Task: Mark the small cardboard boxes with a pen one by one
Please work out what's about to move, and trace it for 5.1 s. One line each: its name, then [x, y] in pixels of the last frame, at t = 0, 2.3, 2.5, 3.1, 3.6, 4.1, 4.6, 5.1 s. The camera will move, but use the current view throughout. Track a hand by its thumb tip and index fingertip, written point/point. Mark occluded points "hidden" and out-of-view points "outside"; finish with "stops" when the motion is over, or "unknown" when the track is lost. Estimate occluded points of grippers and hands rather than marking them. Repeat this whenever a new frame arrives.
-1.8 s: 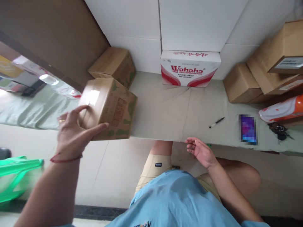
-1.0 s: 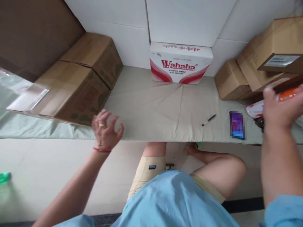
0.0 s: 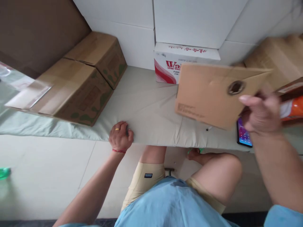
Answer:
small flat cardboard box with printed text: hidden [179, 94] [180, 99] [179, 97] [182, 102] [181, 104] [178, 103] [180, 99]

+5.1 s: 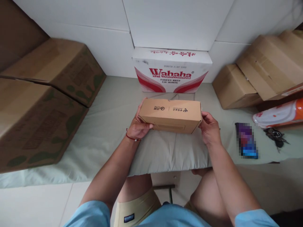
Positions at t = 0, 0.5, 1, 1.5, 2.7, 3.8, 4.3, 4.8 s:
small flat cardboard box with printed text: [171, 115] [177, 120] [177, 126] [169, 130] [170, 134] stops
black and white pen: hidden hidden hidden hidden [216, 117] [200, 113] [198, 116] [196, 116]
left hand: [154, 126]/[148, 101] [140, 117]/[144, 114] [136, 113]/[140, 120] [137, 109]/[141, 108] [157, 116]/[154, 117] stops
right hand: [196, 115]/[196, 114] [206, 111]/[196, 113] [201, 114]/[197, 118] [193, 121]/[193, 122] [210, 120]/[212, 122] [195, 113]/[193, 112] [188, 117]/[187, 120] [186, 116]/[185, 119]

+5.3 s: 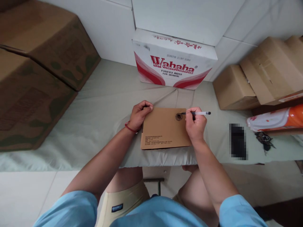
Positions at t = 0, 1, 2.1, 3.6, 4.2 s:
black and white pen: [196, 113] [196, 116] [198, 123] stops
smartphone: [239, 141] [239, 141] [238, 136] [184, 134] [238, 135]
right hand: [188, 112]/[187, 115] [187, 116]/[185, 120] [227, 141]/[245, 146] [176, 143]/[194, 130] [228, 137]/[238, 138]

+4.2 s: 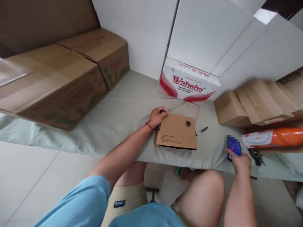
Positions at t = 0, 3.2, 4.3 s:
small narrow taped cardboard box: [258, 102] [258, 102] [275, 96]
left hand: [168, 113]/[166, 114] [152, 104]/[151, 98] [151, 104]/[150, 99]

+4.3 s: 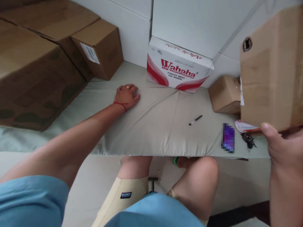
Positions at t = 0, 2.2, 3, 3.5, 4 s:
small narrow taped cardboard box: [272, 73] [178, 114] hidden hidden hidden
left hand: [139, 94]/[138, 89] [159, 113]/[166, 106] [155, 105]/[162, 102] [157, 116]/[167, 107] [157, 110]/[165, 98]
right hand: [251, 126]/outside [184, 122]/[184, 119] unknown

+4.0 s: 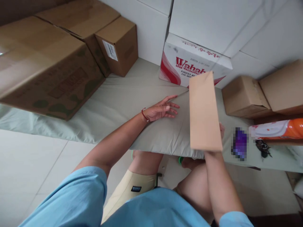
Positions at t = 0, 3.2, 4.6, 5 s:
black and white pen: hidden hidden [224, 146] [216, 147]
left hand: [169, 109]/[177, 97] [166, 138]/[182, 122] [170, 141]/[186, 131] [169, 142]/[186, 132]

